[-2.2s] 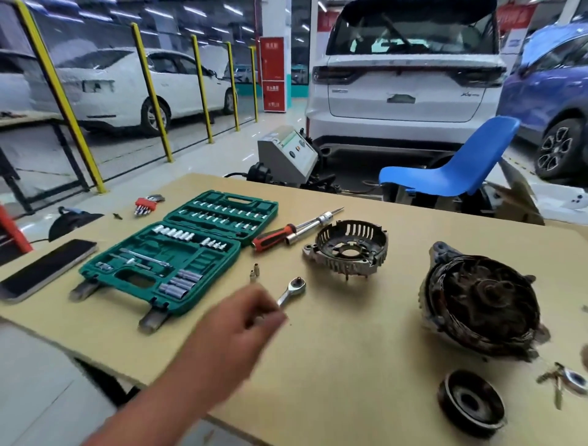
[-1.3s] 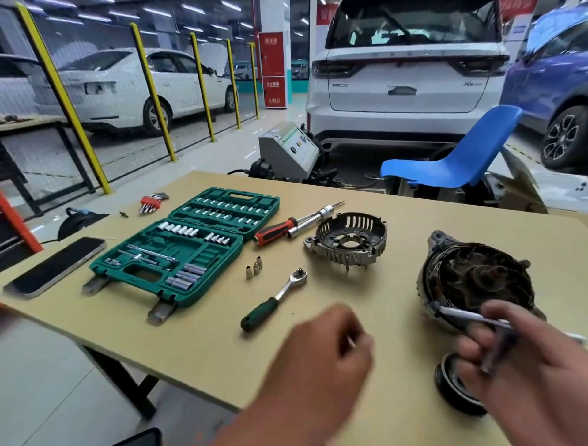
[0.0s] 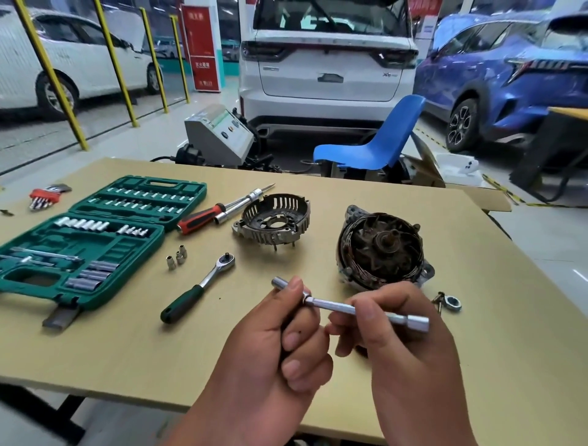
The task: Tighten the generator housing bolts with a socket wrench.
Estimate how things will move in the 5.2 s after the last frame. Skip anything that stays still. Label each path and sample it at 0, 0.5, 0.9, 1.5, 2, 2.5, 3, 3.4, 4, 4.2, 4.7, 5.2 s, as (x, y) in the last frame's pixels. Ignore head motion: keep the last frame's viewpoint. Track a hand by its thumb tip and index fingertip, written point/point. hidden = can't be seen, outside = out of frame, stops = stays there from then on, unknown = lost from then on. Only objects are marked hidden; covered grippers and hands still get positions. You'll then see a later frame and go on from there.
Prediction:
silver socket wrench extension bar: (349, 309) (398, 304) (434, 250) (492, 194) (459, 203) (442, 197) (430, 196) (445, 198) (440, 195) (443, 198) (441, 194) (418, 199)
generator body with rotor and copper windings: (382, 251) (382, 251) (382, 251) (386, 252) (371, 252) (373, 252) (372, 251) (368, 254) (365, 255) (365, 255) (368, 254) (363, 257)
left hand: (311, 284)/(303, 304) (384, 288)/(362, 294) (441, 252)/(411, 257) (374, 230)/(357, 208) (363, 239)/(334, 207) (359, 230)/(339, 198) (359, 230)/(339, 198) (336, 211)/(326, 200) (325, 217)/(329, 211) (324, 218)/(327, 213) (323, 215)/(324, 201) (306, 210)/(311, 220)
right hand: (357, 304)/(352, 314) (421, 301)/(403, 308) (473, 243)/(441, 259) (507, 180)/(491, 188) (465, 190)/(457, 195) (449, 191)/(435, 189) (429, 189)/(428, 190) (457, 189)/(453, 181) (462, 185)/(453, 187) (456, 182)/(462, 184) (459, 185)/(471, 156) (432, 194)/(445, 192)

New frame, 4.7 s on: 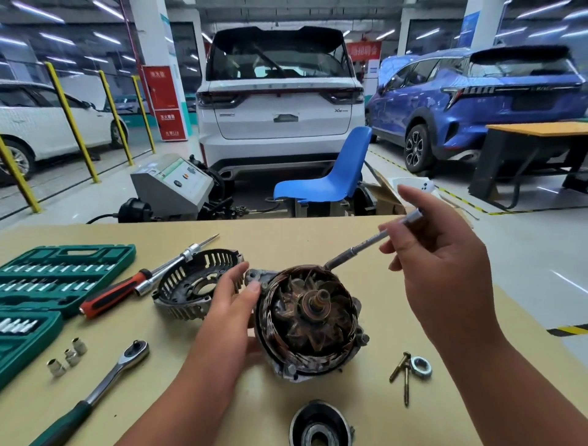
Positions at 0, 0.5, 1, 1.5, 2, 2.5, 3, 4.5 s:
silver socket wrench extension bar: (375, 239) (349, 248) (322, 262) (295, 234) (290, 232) (289, 230) (292, 234) (286, 235)
generator body with rotor and copper windings: (308, 320) (300, 326) (292, 345) stops
left hand: (248, 277)/(250, 259) (223, 275)/(232, 286) (222, 359)/(228, 364) (259, 282)/(279, 290) (259, 283)/(270, 293) (258, 283)/(266, 293) (255, 281)/(268, 293) (254, 287)/(261, 296)
right hand: (393, 226)/(397, 192) (366, 240)/(377, 238) (354, 245)/(343, 242) (310, 196)/(303, 180) (305, 197)/(288, 188) (307, 193)/(293, 175) (306, 201)/(291, 197) (298, 212)/(282, 216)

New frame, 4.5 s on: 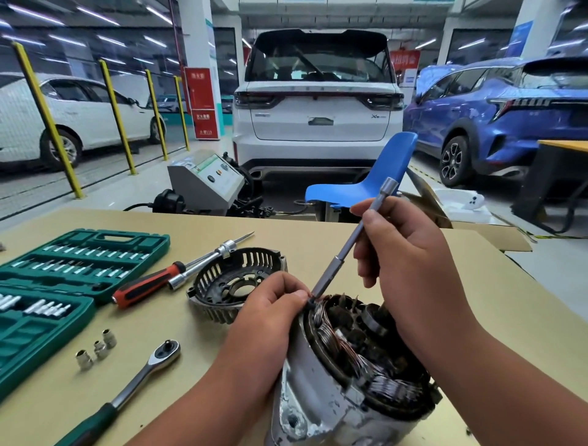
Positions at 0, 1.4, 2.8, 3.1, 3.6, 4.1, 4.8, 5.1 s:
right hand: (370, 212)/(351, 215) (355, 210)/(356, 228) (360, 210)/(366, 234) (368, 215)/(348, 219) (368, 213)/(348, 224) (367, 213)/(347, 223) (359, 211)/(359, 233) (362, 213)/(354, 232)

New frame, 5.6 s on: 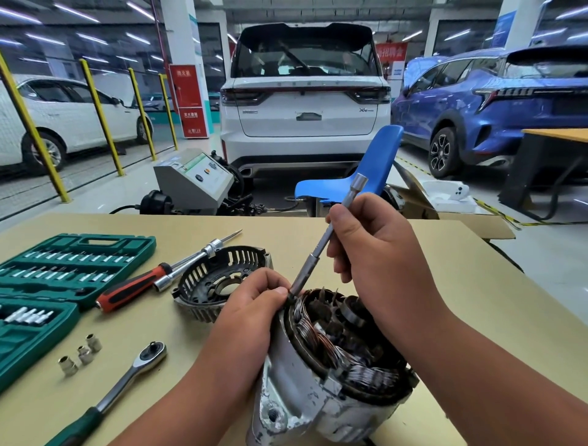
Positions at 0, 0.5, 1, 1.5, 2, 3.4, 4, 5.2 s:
right hand: (335, 208)/(333, 231) (334, 208)/(338, 230) (335, 208)/(337, 230) (334, 207)/(333, 228) (337, 207)/(327, 219) (341, 210)/(323, 219) (340, 210)/(322, 220) (333, 207)/(335, 229)

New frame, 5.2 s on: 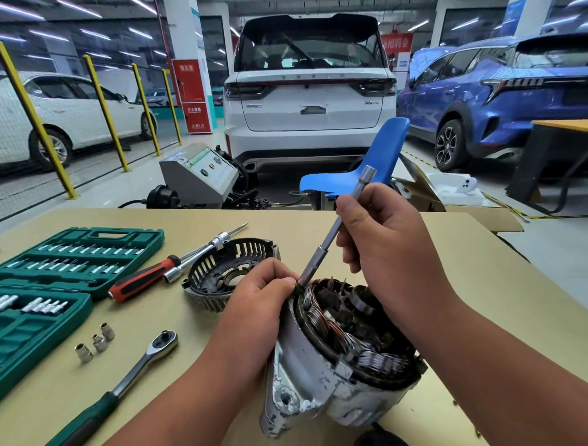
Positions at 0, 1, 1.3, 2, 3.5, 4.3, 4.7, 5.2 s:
right hand: (341, 197)/(344, 219) (348, 199)/(330, 207) (341, 197)/(343, 221) (345, 199)/(334, 215) (346, 196)/(336, 213) (344, 196)/(331, 212) (341, 199)/(341, 222) (340, 200)/(331, 218)

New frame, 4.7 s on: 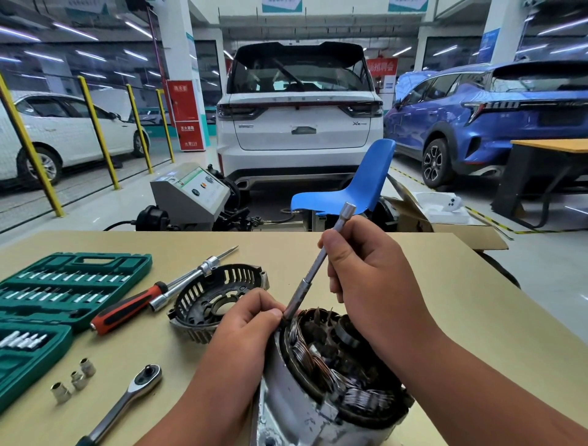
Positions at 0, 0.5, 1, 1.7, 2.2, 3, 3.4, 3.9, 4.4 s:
silver socket wrench extension bar: (319, 261) (318, 259) (321, 259) (355, 272) (393, 312) (348, 268) (350, 265) (367, 272) (357, 267)
generator body with rotor and copper windings: (331, 381) (329, 388) (331, 388) (327, 379) (332, 387) (339, 355) stops
left hand: (279, 311)/(285, 325) (282, 311)/(285, 326) (280, 317)/(287, 325) (271, 329)/(286, 307) (281, 311)/(293, 305) (303, 362)/(296, 324) (307, 350)/(298, 336) (300, 346)/(295, 338) (298, 346)/(294, 341)
right hand: (326, 231)/(326, 254) (325, 232)/(317, 249) (327, 228)/(331, 254) (363, 225)/(353, 255) (410, 261)/(394, 288) (347, 228)/(352, 251) (338, 233)/(354, 245) (367, 247)/(347, 261) (365, 244)/(341, 254)

